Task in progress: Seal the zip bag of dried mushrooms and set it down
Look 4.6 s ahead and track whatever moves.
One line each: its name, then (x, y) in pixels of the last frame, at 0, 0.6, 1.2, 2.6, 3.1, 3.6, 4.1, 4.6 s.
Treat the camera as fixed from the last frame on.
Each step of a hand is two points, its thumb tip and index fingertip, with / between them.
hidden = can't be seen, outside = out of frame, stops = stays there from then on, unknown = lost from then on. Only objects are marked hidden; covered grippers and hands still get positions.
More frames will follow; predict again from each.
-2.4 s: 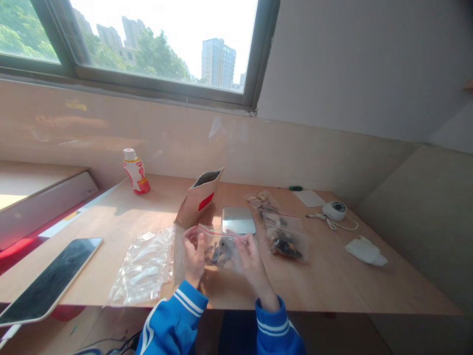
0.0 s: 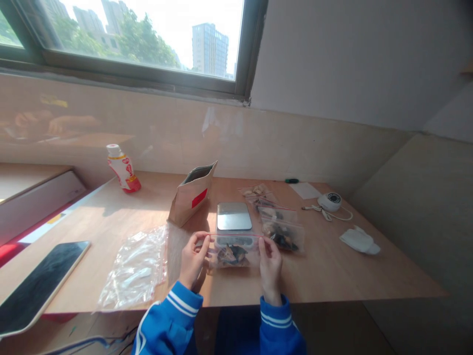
left hand: (211, 237)/(208, 237) (215, 239)/(214, 241) (213, 239)/(211, 239) (212, 240)/(214, 239) (213, 240)/(213, 240) (214, 241)/(216, 241) (217, 244)/(217, 245) (218, 245)/(218, 244)
right hand: (260, 239)/(257, 240) (255, 239)/(253, 237) (255, 241)/(254, 241) (249, 243)/(247, 240) (249, 244)/(248, 245) (247, 245)/(245, 241) (243, 246)/(241, 249) (244, 247)/(242, 247)

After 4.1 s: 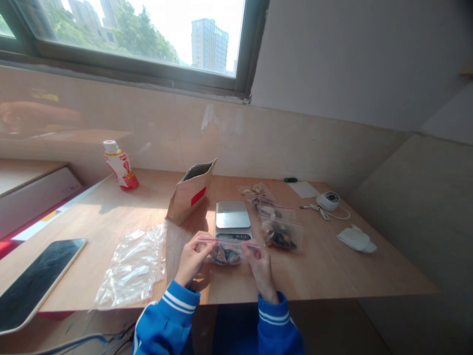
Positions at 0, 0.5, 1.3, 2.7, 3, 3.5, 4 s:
left hand: (216, 242)/(216, 243) (218, 243)/(217, 242) (220, 247)/(219, 247) stops
right hand: (242, 244)/(241, 247) (243, 245)/(241, 245) (238, 245)/(237, 248) (232, 247)/(231, 249) (227, 248)/(228, 238) (228, 246)/(229, 242) (226, 247)/(229, 243)

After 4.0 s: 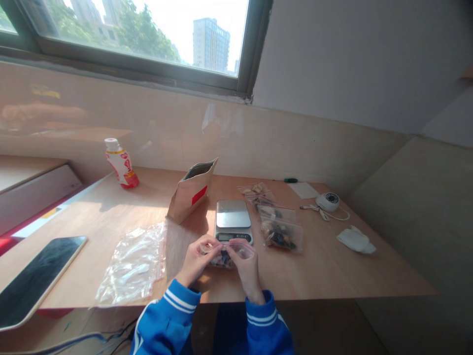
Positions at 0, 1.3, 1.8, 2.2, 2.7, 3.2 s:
clear zip bag of dried mushrooms: (224, 257) (223, 260) (224, 258) (222, 256) (267, 246) (282, 250)
left hand: (222, 246)/(220, 249) (222, 246)/(220, 249) (218, 242)/(218, 245) (202, 233)/(212, 242) (197, 231)/(213, 244) (192, 230)/(196, 227)
right hand: (226, 246)/(229, 242) (229, 245)/(232, 241) (238, 241)/(241, 238) (250, 239)/(236, 243) (294, 230)/(281, 230) (288, 245)/(298, 237)

